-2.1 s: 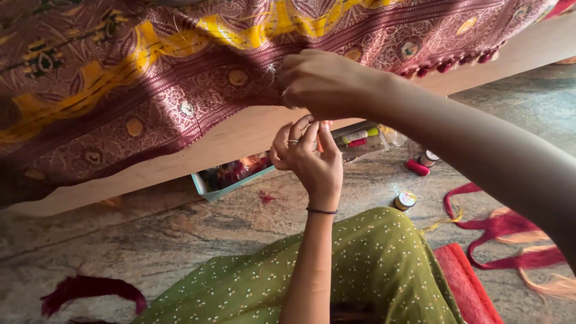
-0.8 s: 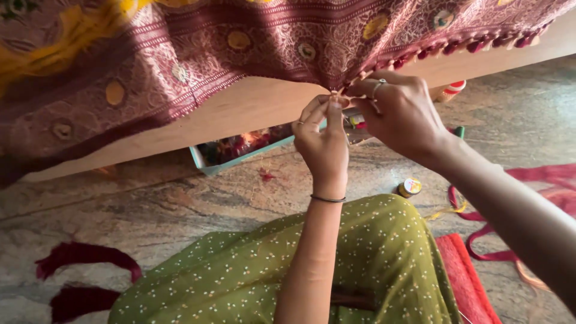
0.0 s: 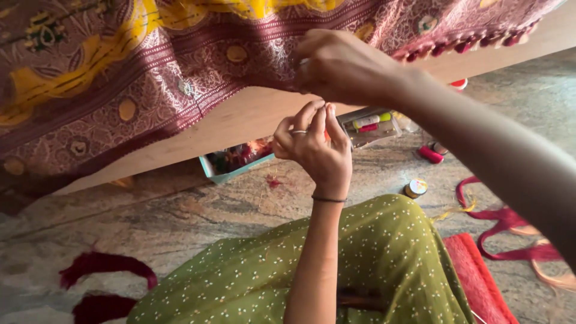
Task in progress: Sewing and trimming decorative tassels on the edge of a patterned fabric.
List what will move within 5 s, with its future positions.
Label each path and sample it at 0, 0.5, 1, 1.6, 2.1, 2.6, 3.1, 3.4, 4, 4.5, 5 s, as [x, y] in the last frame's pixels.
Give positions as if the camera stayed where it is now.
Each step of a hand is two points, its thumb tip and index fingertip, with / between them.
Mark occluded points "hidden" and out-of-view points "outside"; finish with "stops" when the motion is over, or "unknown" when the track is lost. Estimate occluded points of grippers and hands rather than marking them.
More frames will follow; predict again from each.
peach silk thread bundle: hidden [347, 141] [348, 139] [350, 138] [337, 144] [344, 133] [342, 140] [351, 129] [342, 130] [347, 123] [342, 133]
maroon and yellow patterned fabric: [225, 50] [227, 42] [225, 36] [223, 41] [225, 44] [221, 51] [223, 46] [229, 42] [232, 43] [224, 43] [226, 45]
left hand: [331, 108]/[328, 105] [331, 107]/[342, 111] [339, 106]/[335, 106] [341, 101]/[343, 101] [341, 104]/[336, 100] [334, 101]/[333, 86] [338, 99]/[338, 92] [341, 93]/[336, 90] [327, 87]/[324, 89] [341, 92]/[341, 89] [328, 85]/[325, 83]
right hand: [296, 87]/[300, 85] [343, 104]/[337, 96] [354, 108]/[345, 96] [353, 84]/[353, 86] [352, 92]/[347, 92] [356, 85]/[350, 89] [353, 96]/[353, 91] [347, 95]/[345, 88] [355, 95]/[357, 90] [358, 87]/[358, 86] [344, 84]/[341, 75]

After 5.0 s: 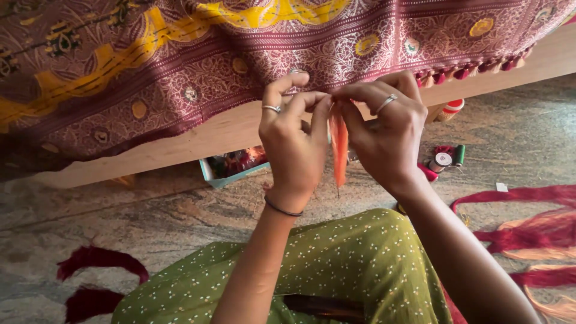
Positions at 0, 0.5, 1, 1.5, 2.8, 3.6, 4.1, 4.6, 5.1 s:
peach silk thread bundle: [339, 146] [338, 140] [328, 143] [333, 133] [343, 148] [347, 142] [338, 139] [336, 145] [338, 157]
black-handled scissors: hidden hidden hidden hidden hidden hidden [411, 313] [394, 201] [396, 194]
maroon and yellow patterned fabric: [232, 56] [226, 53] [227, 53] [227, 58] [242, 51] [259, 69] [248, 53] stops
left hand: [328, 99]/[325, 97] [327, 101]/[324, 103] [306, 95]/[304, 103] [315, 98]/[315, 105] [328, 93]/[336, 115] [344, 114]/[326, 123] [313, 113]/[316, 112] [310, 118]/[310, 120] [314, 121]/[315, 121]
right hand: [343, 99]/[341, 90] [339, 112]/[340, 101] [377, 88]/[380, 83] [348, 114]/[347, 106] [357, 92]/[354, 95] unknown

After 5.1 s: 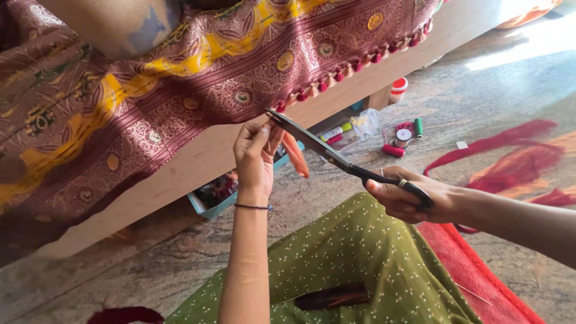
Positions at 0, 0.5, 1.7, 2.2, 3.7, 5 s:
peach silk thread bundle: [294, 151] [292, 146] [292, 170] [290, 160] [284, 155] [338, 226]
black-handled scissors: [347, 166] [346, 165] [361, 114] [347, 111] [422, 217] hidden
maroon and yellow patterned fabric: [184, 90] [184, 90] [169, 99] [171, 100] [166, 101] [166, 101]
left hand: [264, 127]/[265, 127] [266, 127]/[266, 130] [276, 133]/[290, 131] [277, 132]/[288, 129] [270, 136]/[283, 137] [221, 169]/[222, 169]
right hand: [373, 182]/[392, 198] [369, 185]/[384, 198] [396, 149]/[398, 121] [379, 140]/[385, 114] [447, 232]/[421, 220] [383, 251]/[386, 249]

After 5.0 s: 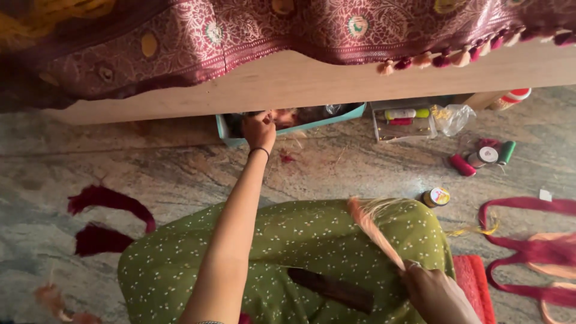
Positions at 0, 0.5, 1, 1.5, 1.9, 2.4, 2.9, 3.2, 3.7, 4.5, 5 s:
peach silk thread bundle: [374, 232] [376, 226] [376, 226] [376, 226] [376, 226] [376, 226] [376, 226] [376, 226] [376, 226] [379, 236] [340, 222]
maroon and yellow patterned fabric: [261, 22] [261, 22] outside outside outside outside outside [272, 2] [256, 4] [276, 2] [276, 2]
left hand: [270, 112]/[270, 113] [311, 101]/[305, 101] [343, 22]/[370, 49] [386, 63]/[391, 88] [379, 69]/[395, 75] [400, 74]/[396, 76] [406, 79]/[404, 75] [391, 65]/[411, 49] [371, 72]/[400, 79] [344, 167]/[364, 138] [204, 226]/[209, 204]
right hand: [406, 277]/[409, 275] [419, 237]/[426, 218] [546, 28]/[502, 30] outside outside/[575, 32] [430, 64]/[432, 55] [430, 86]/[439, 84] [441, 114]/[449, 117] [540, 87]/[521, 80] [424, 293]/[428, 285] [348, 249]/[353, 241]

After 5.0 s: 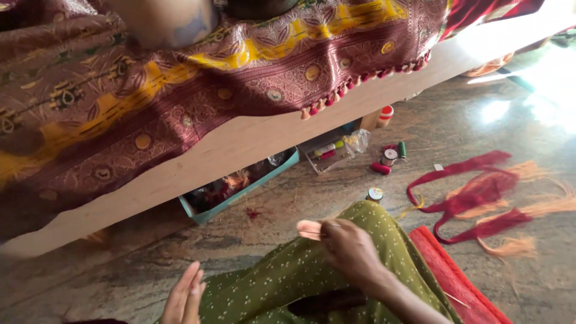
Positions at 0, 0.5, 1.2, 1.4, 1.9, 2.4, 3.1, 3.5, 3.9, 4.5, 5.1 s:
peach silk thread bundle: [310, 229] [240, 301] outside stops
crimson silk thread bundle: hidden hidden outside outside [312, 248] [294, 168] [287, 158] [283, 161] [285, 158] [286, 160] [287, 135]
maroon and yellow patterned fabric: [216, 85] [216, 85] [216, 85] [216, 85] [216, 85] [191, 106] [193, 107] [194, 107] stops
left hand: [196, 292]/[194, 272] outside outside outside [256, 202]/[251, 192] [268, 125]/[270, 125] [266, 128]/[274, 127] [269, 134]/[271, 147] [266, 126]/[273, 126] [269, 128]/[275, 128] [278, 124]/[275, 128]
right hand: [323, 243]/[324, 235] outside outside outside [295, 249]/[286, 245] [289, 149]/[286, 145] [283, 138]/[280, 134] [281, 137]/[278, 132] [282, 138]/[279, 132] [281, 137]/[278, 130] [286, 112]/[285, 105]

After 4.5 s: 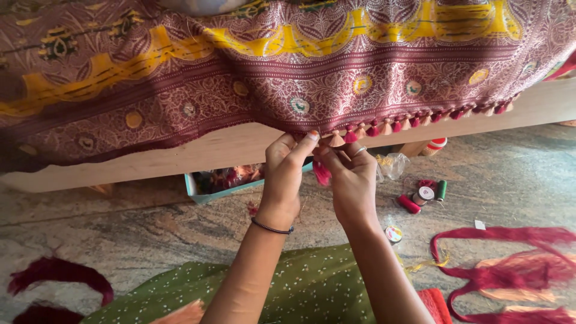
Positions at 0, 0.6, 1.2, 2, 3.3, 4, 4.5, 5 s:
crimson silk thread bundle: [321, 172] [333, 149] [336, 143] [336, 154] [325, 144] [325, 141] [310, 148] [322, 140]
maroon and yellow patterned fabric: [236, 76] [238, 69] [245, 63] [245, 62] [246, 67] [252, 69] [255, 79] [250, 66]
left hand: [313, 134]/[321, 135] [326, 137]/[320, 138] [336, 125]/[349, 128] [332, 128]/[346, 129] [325, 138]/[309, 147] [319, 140]/[322, 133] [325, 155]/[321, 140] [320, 125]/[326, 132]
right hand: [324, 148]/[323, 138] [341, 124]/[344, 115] [350, 104]/[349, 100] [352, 96]/[354, 93] [329, 205]/[320, 199] [328, 148]/[322, 147] [320, 139]/[317, 148] [323, 176]/[329, 154]

